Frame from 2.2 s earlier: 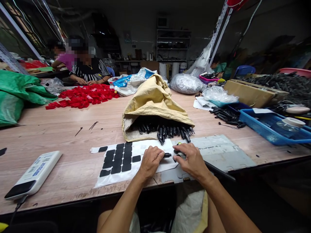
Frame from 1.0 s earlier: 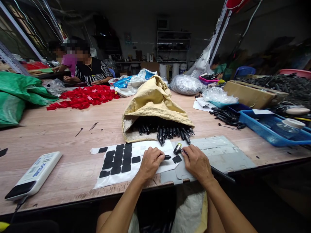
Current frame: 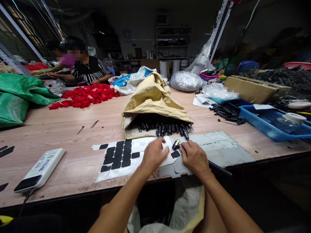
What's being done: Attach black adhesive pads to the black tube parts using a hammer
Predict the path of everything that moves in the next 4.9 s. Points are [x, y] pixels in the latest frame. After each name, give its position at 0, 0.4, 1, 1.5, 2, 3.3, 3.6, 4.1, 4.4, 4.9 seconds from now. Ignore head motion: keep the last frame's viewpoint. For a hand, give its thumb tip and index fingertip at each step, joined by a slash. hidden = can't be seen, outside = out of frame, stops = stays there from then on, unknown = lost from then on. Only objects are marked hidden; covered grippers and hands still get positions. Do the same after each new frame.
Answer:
small hammer with black handle: [203, 159] [202, 160] [202, 159] [200, 158] [190, 169] [203, 160] stops
black tube part: [157, 129] [157, 135] [153, 137] [162, 152] [159, 153] [163, 154] [163, 154] [161, 153] [163, 154] hidden
left hand: [168, 151]/[167, 149] [157, 141]/[155, 136] [154, 141]/[153, 140] [163, 155]/[163, 152] [163, 155]/[163, 153] [162, 150]/[159, 159] [161, 150]/[159, 158] [161, 150]/[161, 157] [163, 152]/[163, 155] [157, 209]/[160, 208]
right hand: [183, 148]/[182, 147] [183, 148]/[183, 148] [183, 149]/[183, 147] [183, 145]/[179, 141] [172, 153]/[167, 148] [168, 156]/[166, 154] [168, 156]/[167, 155] [185, 147]/[182, 143] [186, 147]/[184, 146] [186, 147]/[185, 147]

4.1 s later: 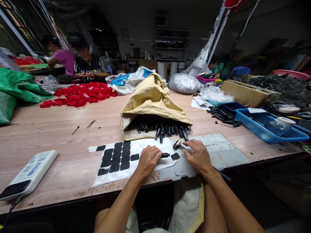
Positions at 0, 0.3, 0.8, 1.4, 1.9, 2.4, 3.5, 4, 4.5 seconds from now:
small hammer with black handle: [202, 162] [203, 162] [203, 162] [203, 162] [203, 161] [203, 163] [194, 168] [201, 163] [201, 162]
black tube part: [157, 133] [157, 133] [157, 133] [158, 132] [162, 150] [162, 154] [162, 154] [161, 153] [164, 154]
left hand: [161, 152]/[161, 159] [163, 155]/[163, 158] [156, 214]/[159, 212] [158, 133]/[157, 132] [161, 151]/[161, 148] [162, 156]/[162, 153] [162, 157]/[162, 153] [163, 155]/[162, 153] [162, 152]/[163, 156]
right hand: [184, 150]/[182, 145] [185, 149]/[184, 148] [185, 149]/[184, 149] [185, 149]/[184, 149] [185, 149]/[185, 149] [186, 149]/[185, 148] [175, 152]/[170, 146] [183, 149]/[179, 145] [168, 156]/[166, 153]

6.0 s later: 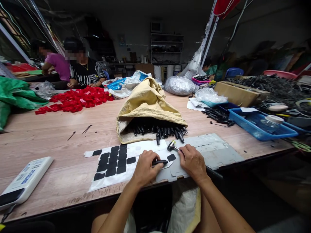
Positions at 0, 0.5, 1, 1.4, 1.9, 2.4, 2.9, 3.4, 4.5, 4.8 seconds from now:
small hammer with black handle: [196, 162] [196, 161] [196, 161] [196, 161] [195, 161] [184, 173] [188, 175] [195, 163] stops
black tube part: [158, 138] [158, 138] [158, 135] [156, 147] [158, 157] stops
left hand: [162, 165]/[161, 165] [149, 217]/[149, 215] [159, 139]/[157, 138] [156, 149]/[156, 148] [159, 159]/[159, 156] [159, 159]/[160, 157] [159, 159]/[160, 157] [158, 155]/[160, 157] [158, 158]/[159, 156] [156, 159]/[158, 155]
right hand: [181, 151]/[181, 151] [181, 151]/[180, 151] [181, 151]/[180, 151] [180, 151]/[180, 151] [181, 150]/[178, 148] [171, 159]/[165, 152] [175, 159]/[170, 153] [177, 152]/[174, 148] [162, 161]/[161, 153] [161, 162]/[160, 155]

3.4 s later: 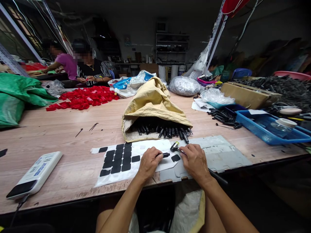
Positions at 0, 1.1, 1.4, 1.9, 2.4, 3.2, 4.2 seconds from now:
left hand: [162, 155]/[163, 157] [162, 158]/[163, 156] [160, 159]/[162, 155] [160, 160]/[162, 157] [164, 158]/[165, 157] [170, 203]/[169, 203] [143, 133]/[143, 130]
right hand: [181, 153]/[178, 149] [166, 161]/[165, 154] [165, 162]/[163, 155] [165, 157]/[164, 158] [184, 153]/[183, 151] stops

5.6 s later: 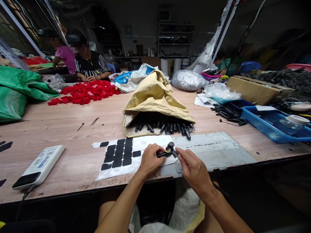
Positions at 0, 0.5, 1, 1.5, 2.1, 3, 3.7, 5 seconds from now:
small hammer with black handle: [197, 172] [199, 170] [205, 161] [205, 161] [204, 160] [204, 161] [204, 160] [188, 172]
black tube part: hidden hidden hidden hidden hidden hidden [150, 129] [160, 151]
left hand: [163, 158]/[165, 153] [163, 158]/[165, 154] [164, 154]/[166, 153] [164, 153]/[166, 155] [164, 150]/[162, 160] [155, 210]/[157, 209] [149, 131]/[152, 129] [163, 155]/[162, 153]
right hand: [181, 156]/[176, 149] [185, 157]/[177, 147] [189, 150]/[185, 145] [172, 157]/[170, 156] [175, 152]/[175, 150] [185, 148]/[184, 145] [185, 148]/[184, 145] [173, 156]/[167, 149]

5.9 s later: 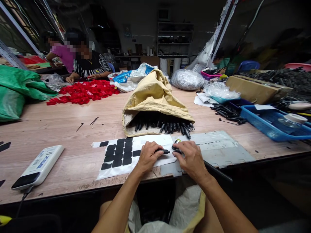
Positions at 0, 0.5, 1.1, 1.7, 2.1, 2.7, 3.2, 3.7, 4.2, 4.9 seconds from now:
small hammer with black handle: [203, 162] [203, 163] [203, 163] [203, 163] [203, 163] [203, 162] [200, 161] [191, 168] [194, 169] [205, 161]
left hand: [163, 151]/[165, 151] [161, 150]/[163, 153] [163, 152]/[164, 157] [161, 197]/[162, 197] [137, 123]/[135, 125] [161, 150]/[161, 145] [162, 155]/[164, 151] [162, 155]/[163, 151] [162, 155]/[164, 151] [162, 150]/[164, 151]
right hand: [176, 151]/[173, 147] [167, 151]/[165, 151] [184, 150]/[183, 148] [184, 150]/[183, 148] [184, 150]/[183, 148] [185, 149]/[184, 147] [183, 148]/[180, 143] [175, 152]/[170, 145] [179, 152]/[173, 144] [172, 153]/[169, 147]

